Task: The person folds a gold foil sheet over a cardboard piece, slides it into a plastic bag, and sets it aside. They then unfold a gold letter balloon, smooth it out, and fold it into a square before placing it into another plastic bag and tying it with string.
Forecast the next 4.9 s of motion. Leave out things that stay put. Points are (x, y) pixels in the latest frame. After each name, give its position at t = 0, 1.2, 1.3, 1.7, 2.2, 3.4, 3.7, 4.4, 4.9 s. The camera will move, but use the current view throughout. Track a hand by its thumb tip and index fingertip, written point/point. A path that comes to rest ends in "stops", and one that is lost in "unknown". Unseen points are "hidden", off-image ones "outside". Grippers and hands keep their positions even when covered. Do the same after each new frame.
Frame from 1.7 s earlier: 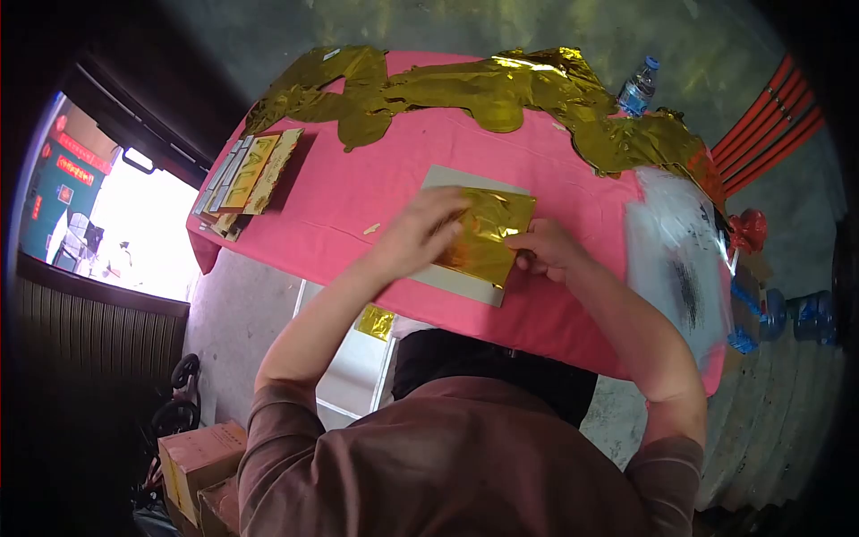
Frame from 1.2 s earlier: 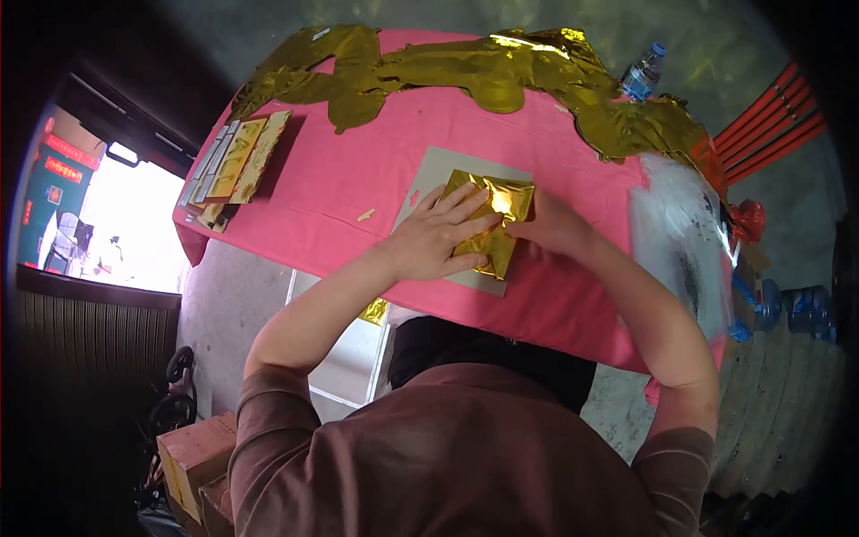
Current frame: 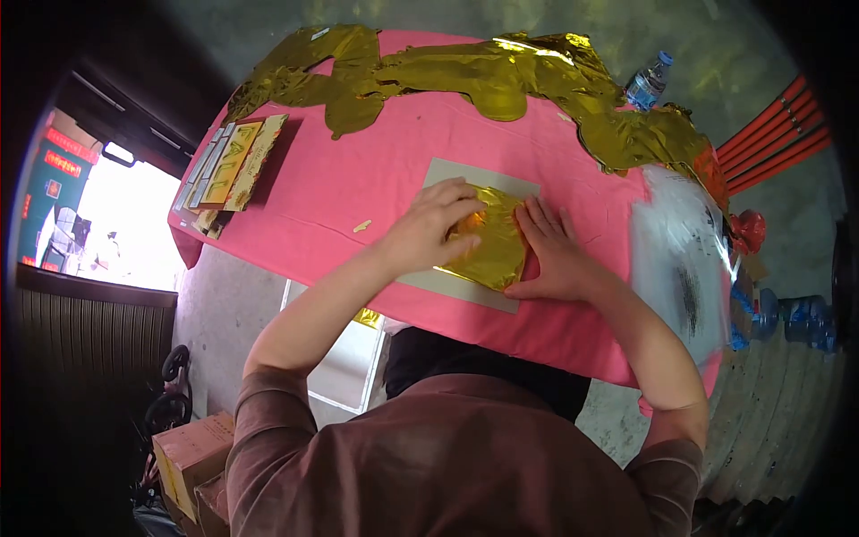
folded gold foil square: (483, 238) (478, 242) (478, 240) (489, 242) (494, 241) (578, 240) hidden hidden hidden
grey cardboard backing card: (470, 236) (466, 240) (466, 238) (470, 237) (470, 237) (562, 236) (566, 233) (573, 228) (573, 228)
left hand: (471, 242)/(483, 205) (474, 177)/(470, 168) (471, 173)/(470, 162) (486, 269)/(508, 224) (470, 288)/(505, 224) (569, 284)/(592, 223) unknown

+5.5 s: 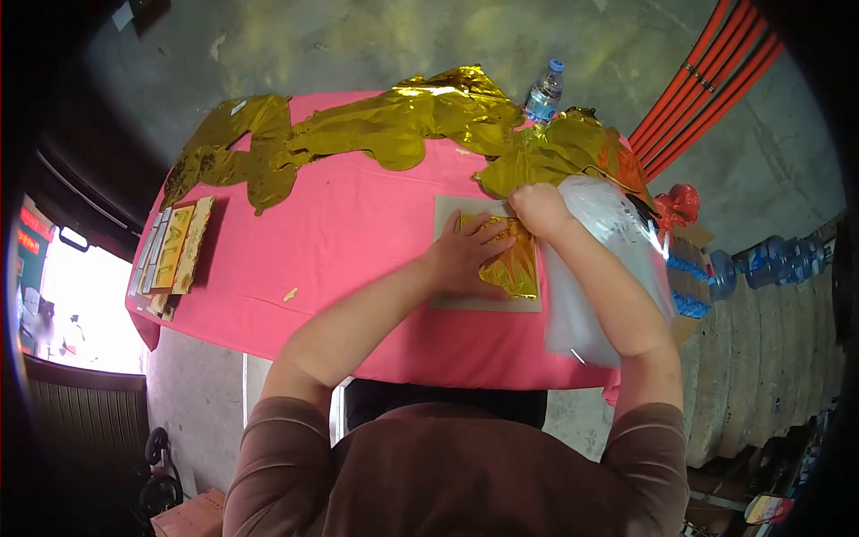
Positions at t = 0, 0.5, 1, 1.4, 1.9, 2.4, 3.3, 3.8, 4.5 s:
right hand: (522, 206)/(521, 207) (526, 231)/(531, 224) (508, 208)/(511, 210) (529, 212)/(537, 209) (555, 398)/(543, 382) (513, 414)/(504, 405) (457, 395)/(450, 388) (455, 381)/(445, 377) (414, 391)/(403, 389)

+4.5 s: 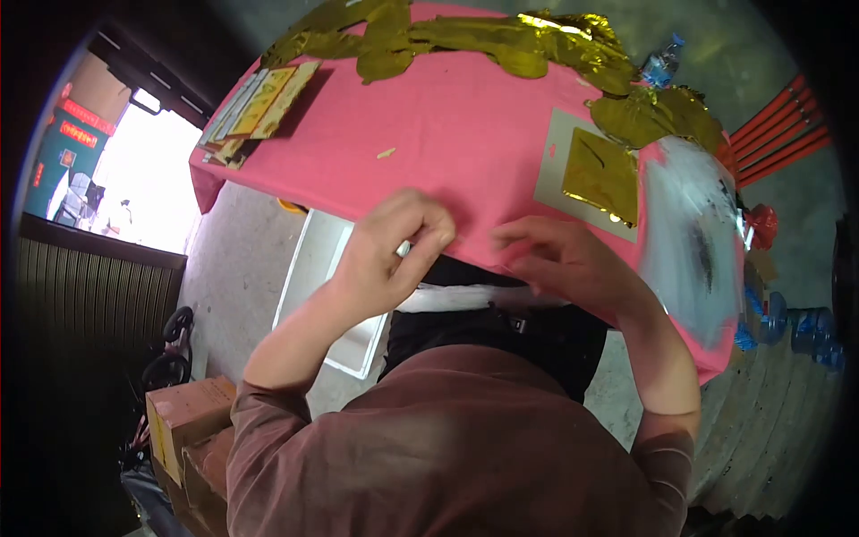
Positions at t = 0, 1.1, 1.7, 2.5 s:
thin white string: hidden (309, 104) (451, 118) (389, 150)

